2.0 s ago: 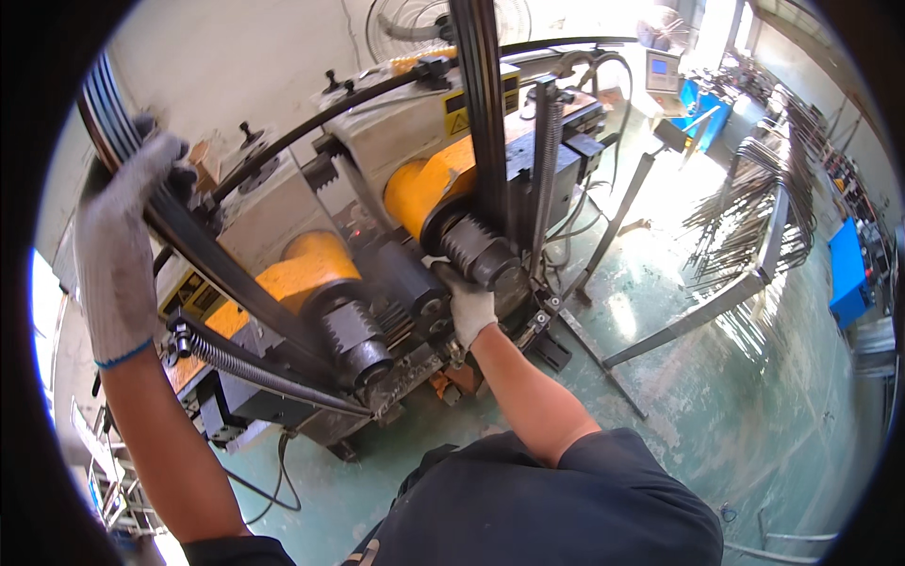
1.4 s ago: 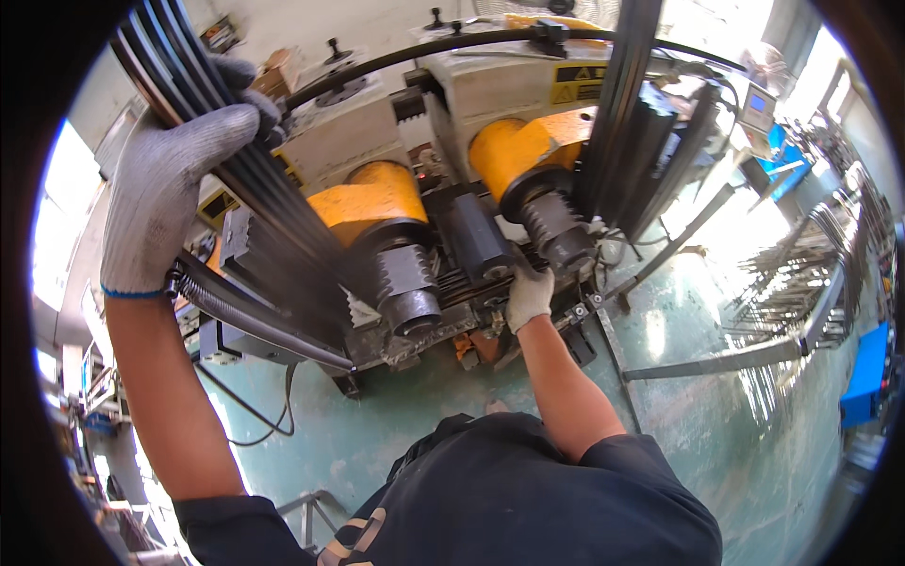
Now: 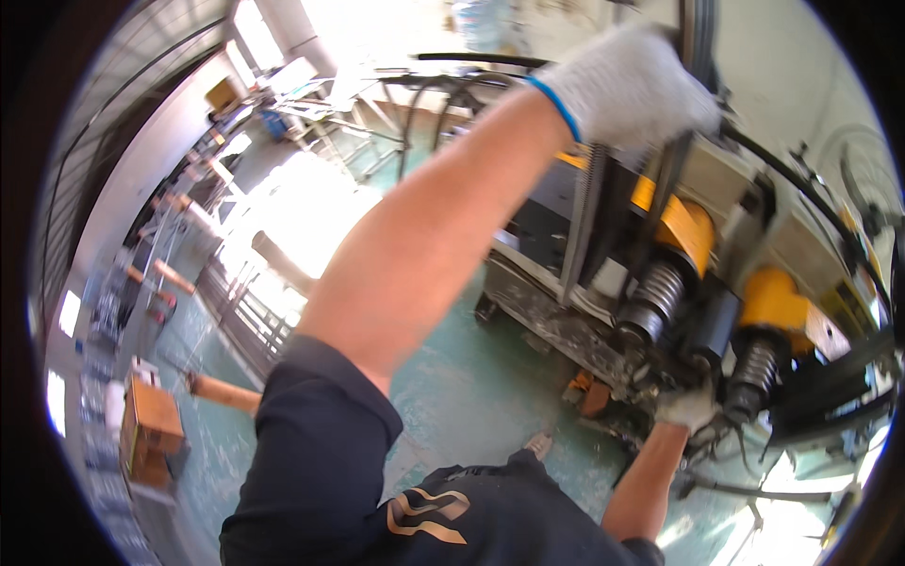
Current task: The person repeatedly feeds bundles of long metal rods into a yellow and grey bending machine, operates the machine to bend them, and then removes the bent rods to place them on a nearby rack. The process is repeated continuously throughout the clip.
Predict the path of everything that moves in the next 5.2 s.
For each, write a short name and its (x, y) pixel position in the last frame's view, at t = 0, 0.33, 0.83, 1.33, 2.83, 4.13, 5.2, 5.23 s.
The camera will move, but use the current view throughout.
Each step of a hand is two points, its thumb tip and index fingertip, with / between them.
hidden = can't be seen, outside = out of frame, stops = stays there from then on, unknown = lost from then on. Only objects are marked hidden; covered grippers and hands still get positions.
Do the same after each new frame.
bundle of dark metal rods: (670, 376) (581, 449) (329, 507) outside hidden hidden hidden hidden
bundle of dark metal rods: hidden hidden hidden hidden (275, 326) (332, 392) (585, 382) (589, 380)
left hand: (684, 133)/(698, 107) (320, 355)/(319, 316) outside/(199, 563) unknown
right hand: (704, 376)/(701, 363) (666, 411)/(664, 396) (417, 376)/(404, 358) (109, 513)/(105, 499) (315, 358)/(327, 351) (412, 470)/(431, 473) (690, 446)/(688, 439) (696, 444)/(694, 436)

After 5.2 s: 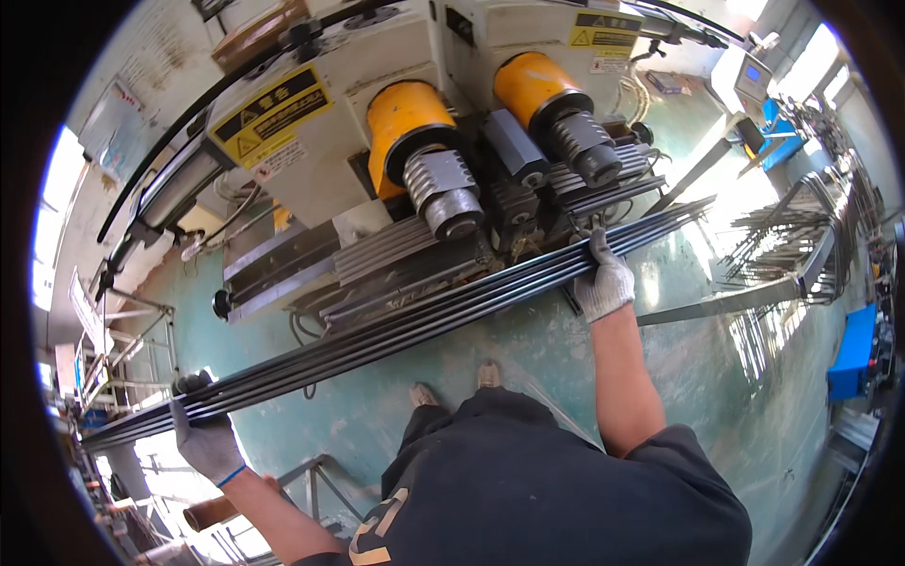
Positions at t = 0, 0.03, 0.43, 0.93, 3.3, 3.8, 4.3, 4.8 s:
bundle of dark metal rods: (474, 297) (475, 292) (486, 219) (504, 214) (506, 225) (578, 238) (539, 207) (514, 203)
left hand: (180, 395)/(187, 379) (181, 389)/(188, 375) (251, 312)/(260, 304) (223, 314)/(230, 303) (155, 380)/(163, 369) (278, 373)/(298, 363) (256, 331)/(269, 315) (228, 330)/(240, 301)
right hand: (597, 234)/(588, 232) (599, 228)/(590, 226) (559, 182)/(548, 176) (523, 194)/(533, 193) (493, 339)/(493, 345) (530, 289)/(534, 289) (524, 286)/(523, 282) (553, 205)/(554, 197)

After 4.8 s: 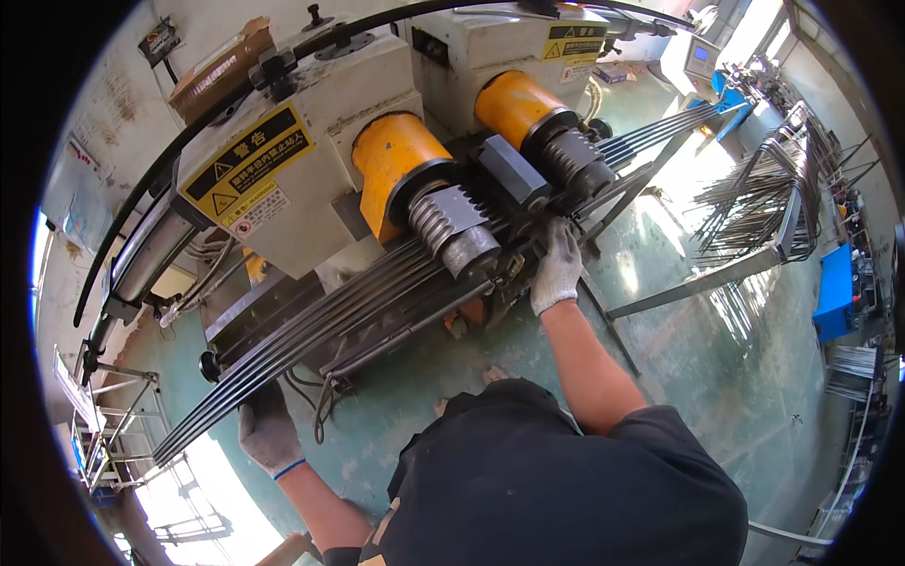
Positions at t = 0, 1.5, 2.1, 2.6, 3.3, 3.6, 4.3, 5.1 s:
bundle of dark metal rods: (506, 226) (524, 222) (519, 218) (523, 215) (517, 219) (518, 220) (526, 214) (561, 276)
left hand: (235, 405)/(239, 373) outside outside outside outside outside outside (485, 133)/(341, 86)
right hand: (550, 225)/(547, 215) (533, 176)/(533, 166) (531, 175)/(531, 168) (531, 175)/(533, 167) (528, 181)/(526, 176) (523, 192)/(520, 187) (519, 196)/(520, 186) (554, 216)/(543, 210)

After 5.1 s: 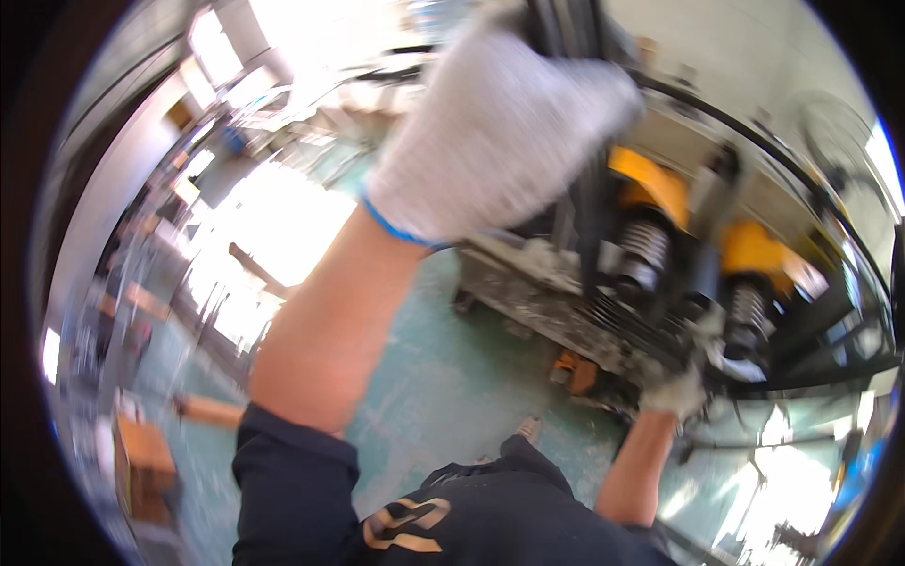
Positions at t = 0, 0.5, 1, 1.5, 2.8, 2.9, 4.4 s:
bundle of dark metal rods: (655, 344) (411, 490) outside hidden hidden hidden hidden
bundle of dark metal rods: hidden hidden hidden hidden (247, 346) (245, 341) (386, 374)
left hand: (628, 94)/(613, 72) (201, 559)/(186, 545) unknown
right hand: (694, 349)/(694, 342) (493, 333)/(486, 331) (169, 530)/(170, 510) unknown

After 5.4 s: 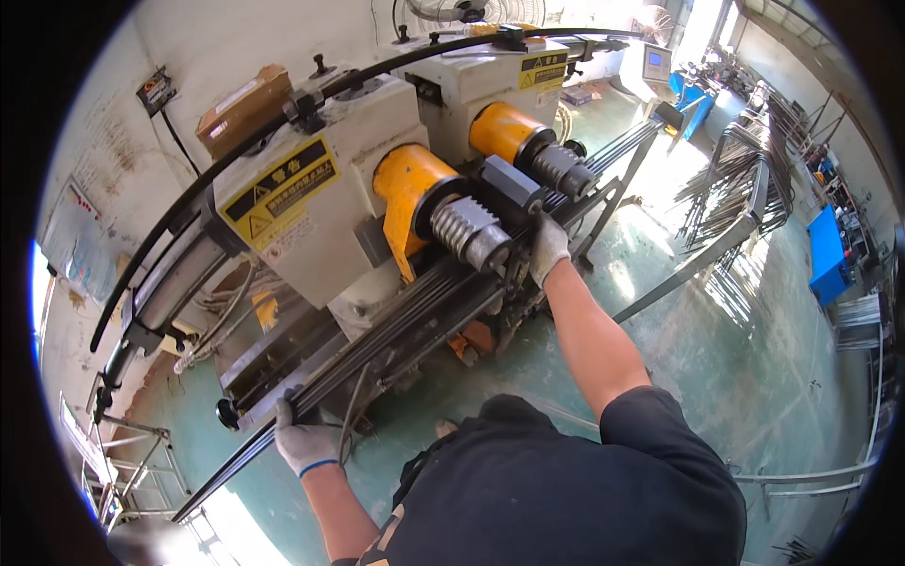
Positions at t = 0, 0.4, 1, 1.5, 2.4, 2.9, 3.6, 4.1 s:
bundle of dark metal rods: (488, 265) (510, 248) (510, 248) (465, 283) (428, 308) (510, 265) (552, 268) (514, 254)
left hand: (277, 402)/(286, 392) (251, 407)/(258, 392) (269, 402)/(273, 388) (310, 373)/(321, 355) (194, 485)/(188, 476) (185, 508)/(191, 491) (335, 454)/(339, 440) (292, 422)/(308, 401)
right hand: (535, 210)/(521, 210) (530, 211)/(514, 217) (564, 244)/(544, 250) (548, 288)/(537, 294) (545, 368)/(544, 377) (510, 355)/(510, 364) (533, 331)/(532, 330) (535, 293)/(535, 292)

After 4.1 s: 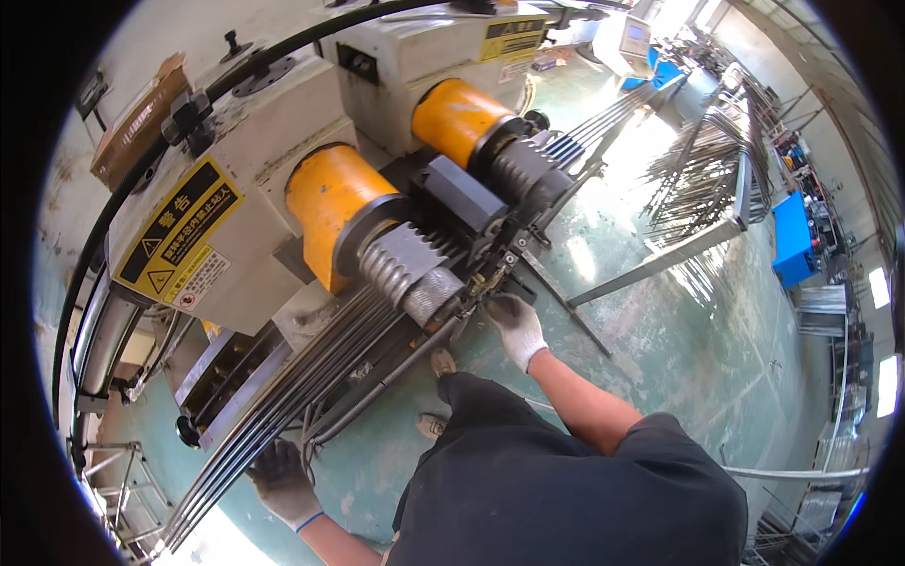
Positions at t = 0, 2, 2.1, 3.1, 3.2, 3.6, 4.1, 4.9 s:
bundle of dark metal rods: (464, 255) (453, 241) (452, 240) (459, 239) (444, 246) (468, 259) (472, 253) (468, 248)
left hand: (247, 467)/(257, 442) (202, 60)/(201, 52) (201, 64)/(198, 51) (194, 6)/outside (162, 12)/outside outside/(174, 10) (253, 31)/(216, 19) outside
right hand: (489, 305)/(489, 300) (470, 194)/(462, 182) (469, 194)/(461, 182) (469, 194)/(467, 178) (465, 193)/(465, 178) (469, 205)/(467, 190) (467, 210)/(464, 200) (466, 219)/(459, 206)

